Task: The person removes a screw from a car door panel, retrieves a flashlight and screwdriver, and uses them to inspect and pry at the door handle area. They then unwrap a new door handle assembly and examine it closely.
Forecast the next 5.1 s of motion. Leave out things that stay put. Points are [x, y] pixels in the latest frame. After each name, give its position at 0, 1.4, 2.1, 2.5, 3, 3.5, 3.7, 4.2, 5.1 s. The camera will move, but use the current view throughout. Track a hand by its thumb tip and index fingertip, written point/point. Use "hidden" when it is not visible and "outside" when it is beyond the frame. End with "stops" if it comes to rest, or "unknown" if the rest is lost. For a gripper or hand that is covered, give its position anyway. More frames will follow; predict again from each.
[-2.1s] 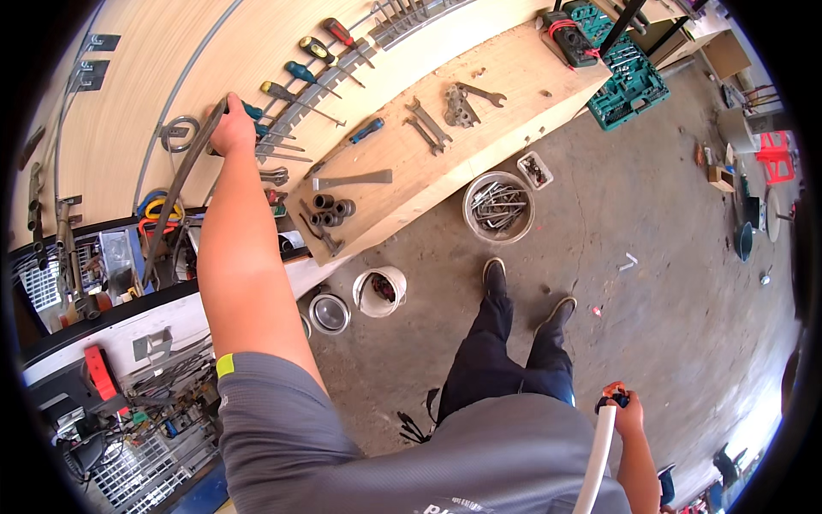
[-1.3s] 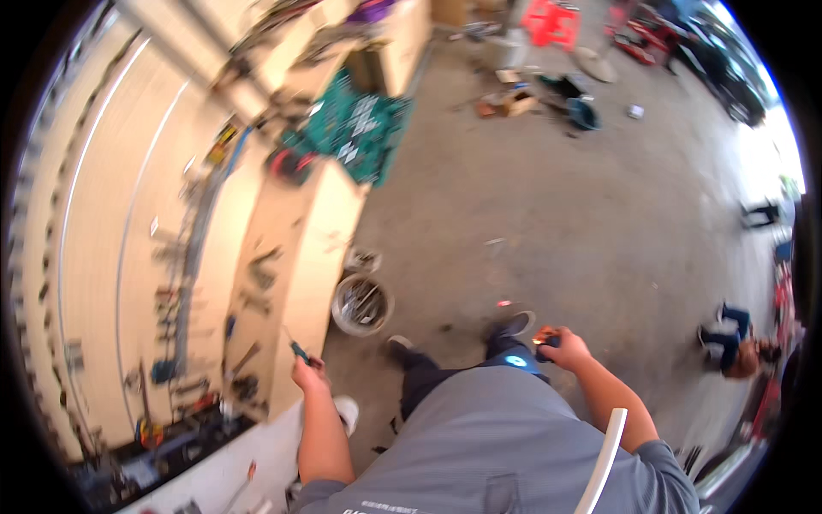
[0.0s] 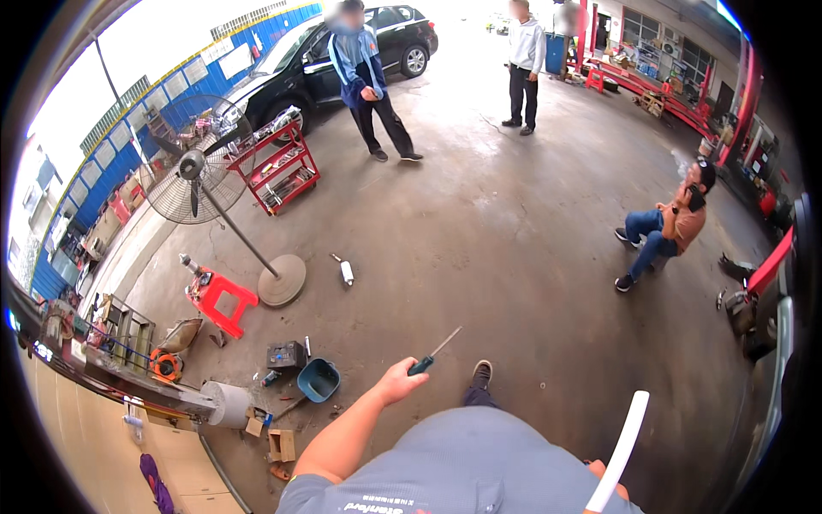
teal-handled screwdriver: [429, 359] [409, 111] [411, 65] [406, 57] [391, 64] [388, 68] [389, 64] [383, 53] [379, 53]
headlamp with orange strap: hidden [496, 142] [438, 67] [417, 56] [394, 61] [389, 75] [383, 71] [385, 56] [389, 56]
left hand: [424, 379]/[416, 376] [410, 112]/[413, 114] [411, 63]/[419, 65] [404, 54]/[411, 57] [389, 63]/[393, 65] [389, 73]/[388, 77] [388, 72]/[381, 71] [389, 59]/[384, 55] [392, 59]/[386, 55]
right hand: [575, 470]/[587, 463] [491, 139]/[498, 141] [436, 67]/[440, 68] [415, 58]/[418, 57] [399, 61]/[397, 58] [395, 68]/[393, 66] [396, 65]/[394, 63] [385, 56]/[385, 52] [379, 55]/[380, 54]

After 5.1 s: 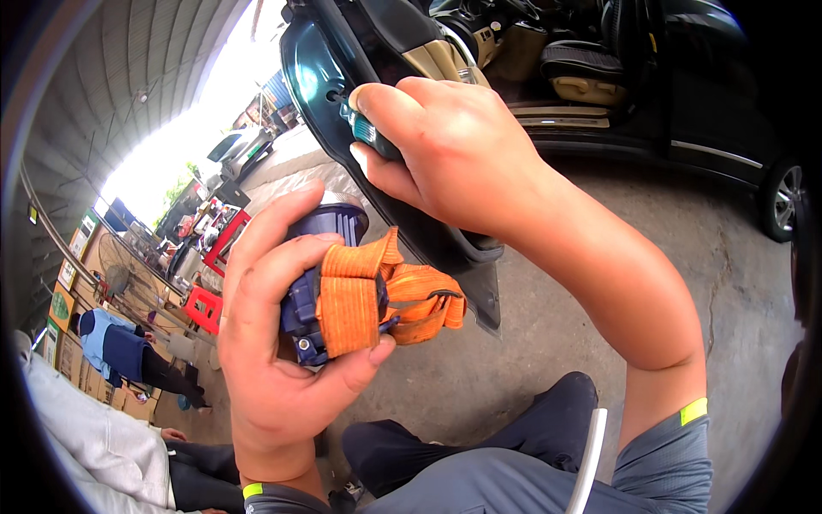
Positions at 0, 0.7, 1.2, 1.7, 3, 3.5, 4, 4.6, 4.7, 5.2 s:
teal-handled screwdriver: [366, 126] [355, 106] [388, 76] [407, 56] [414, 57] [406, 64] [423, 64] [409, 66] [415, 69] [418, 67]
headlamp with orange strap: [353, 289] [343, 288] [361, 261] [395, 232] [408, 223] [406, 226] [405, 225] [403, 224] [401, 224] [398, 236]
black car door: [366, 148] [373, 158] [371, 134] [370, 138] [387, 130] stops
left hand: [396, 347]/[322, 241] [355, 318]/[325, 250] [352, 262]/[365, 217] [390, 227]/[407, 205] [410, 228]/[413, 199] [407, 229]/[413, 205] unknown
right hand: [378, 146]/[395, 126] [387, 120]/[379, 91] [407, 101]/[448, 95] [417, 65]/[407, 34] [402, 56]/[438, 28] [401, 60]/[427, 23] [424, 70]/[453, 30] [404, 70]/[433, 26] [412, 67]/[442, 25] [413, 74]/[449, 25]

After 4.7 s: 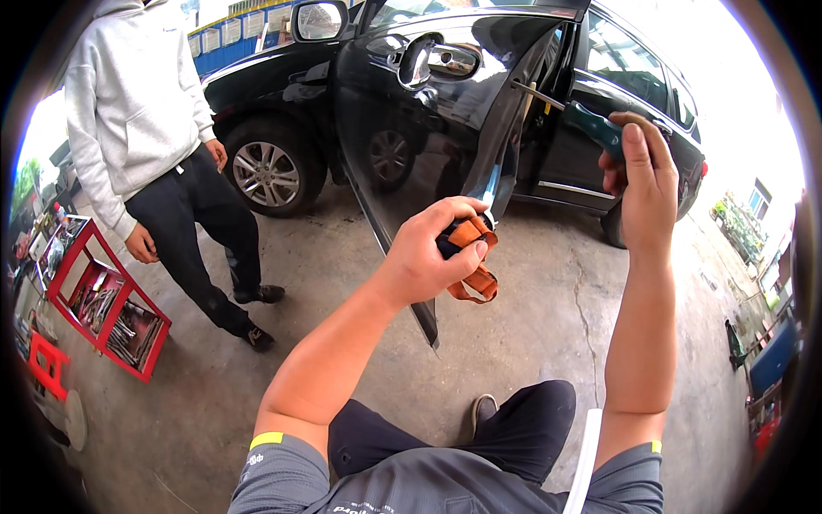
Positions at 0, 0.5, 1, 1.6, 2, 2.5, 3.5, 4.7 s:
headlamp with orange strap: [467, 244] [471, 258] [420, 380] [396, 419] [394, 419] [393, 419] [382, 416] hidden
left hand: [480, 249]/[478, 225] [468, 265]/[476, 234] [407, 375]/[416, 358] [380, 396]/[392, 395] [378, 395]/[389, 396] [377, 396]/[389, 397] [374, 381]/[376, 391] [433, 64]/[441, 45]

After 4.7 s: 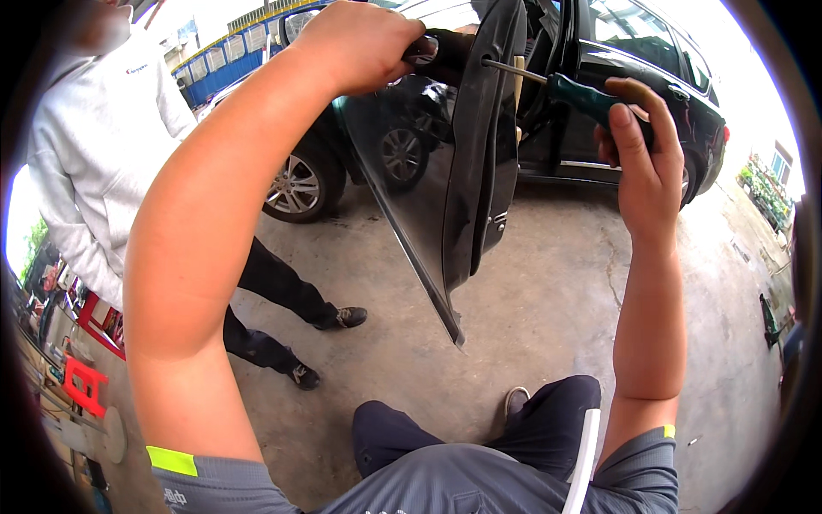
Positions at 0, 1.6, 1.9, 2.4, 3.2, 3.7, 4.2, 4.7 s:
teal-handled screwdriver: [565, 89] [574, 92] [586, 102] [589, 109] [597, 168] [626, 202] [572, 351] [106, 230]
headlamp with orange strap: hidden [372, 117] [368, 116] [371, 114] [377, 138] [326, 204] outside [71, 424]
left hand: [404, 58]/[409, 35] [402, 62]/[405, 39] [396, 60]/[399, 37] [393, 59]/[404, 22] [392, 82]/[391, 37] [324, 124]/[332, 132] [158, 457]/[196, 475] unknown
right hand: [614, 108]/[616, 78] [626, 114]/[620, 97] [644, 130]/[637, 109] [648, 142]/[639, 122] [647, 161]/[638, 134] [625, 174]/[613, 178] [507, 324]/[486, 280] [103, 220]/[117, 212]

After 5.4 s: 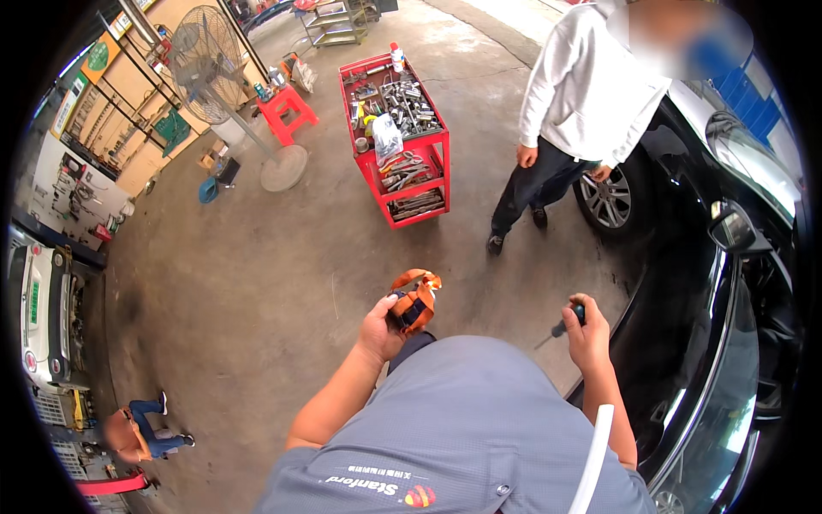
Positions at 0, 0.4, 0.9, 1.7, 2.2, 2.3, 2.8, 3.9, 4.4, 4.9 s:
teal-handled screwdriver: [563, 325] [547, 251] [431, 138] hidden hidden hidden hidden hidden hidden hidden
headlamp with orange strap: [414, 302] [405, 176] [388, 160] [499, 186] [540, 392] [535, 424] [554, 506] outside stops
left hand: [394, 295]/[414, 291] [396, 168]/[396, 165] [377, 150]/[382, 154] [499, 185]/[505, 186] [540, 379]/[556, 385] [549, 396]/[553, 400] [590, 438]/[579, 436] [623, 451]/[603, 465] [613, 464]/[603, 462] [611, 463]/[603, 462]
right hand: [567, 312]/[574, 300] [551, 235]/[557, 237] [433, 139]/[438, 136] [481, 197]/[511, 187] [522, 375]/[563, 396] [516, 404]/[551, 434] [545, 483]/outside [591, 505]/outside [587, 507]/outside [591, 505]/outside

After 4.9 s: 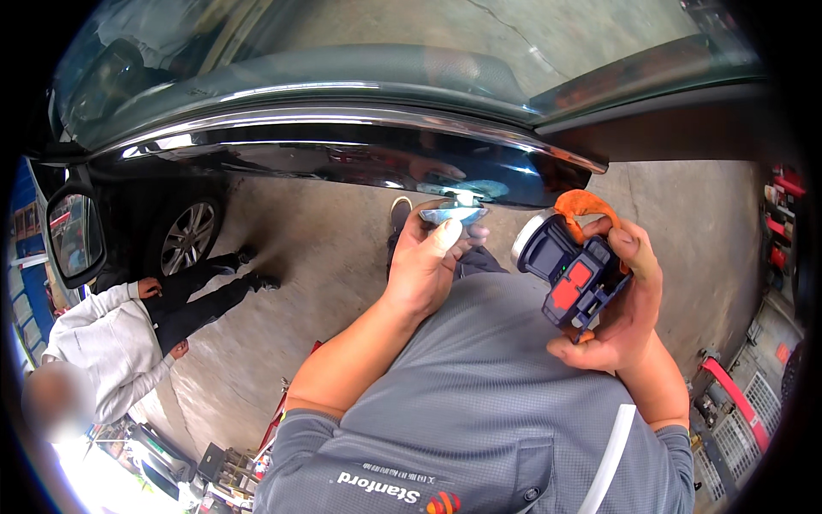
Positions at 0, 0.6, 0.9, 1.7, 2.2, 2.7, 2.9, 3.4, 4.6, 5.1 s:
headlamp with orange strap: [572, 266] [575, 285] [563, 321] [394, 512] outside [294, 490] [290, 478] [287, 467] [292, 511] [292, 511]
door handle in clear plastic bag: [314, 458] [314, 458] [314, 458] [314, 458] [314, 458] [316, 450] [317, 447] [305, 491] [309, 507] [314, 512]
left hand: [452, 221]/[455, 198] [453, 202]/[458, 182] [459, 222]/[462, 201] [398, 448]/[398, 440] [394, 443]/[394, 436] [313, 450]/[323, 449] [314, 446]/[321, 445] [311, 486]/[309, 483] [326, 501]/[316, 504] [332, 497]/[320, 501]
right hand: [543, 348]/[612, 232] [555, 353]/[603, 252] [546, 375]/[598, 284] [417, 494]/[382, 483] [356, 504]/[312, 500] [306, 467]/[286, 475] [298, 456]/[291, 468] [300, 450]/[295, 457] [274, 500]/[276, 496] outside/[304, 507]

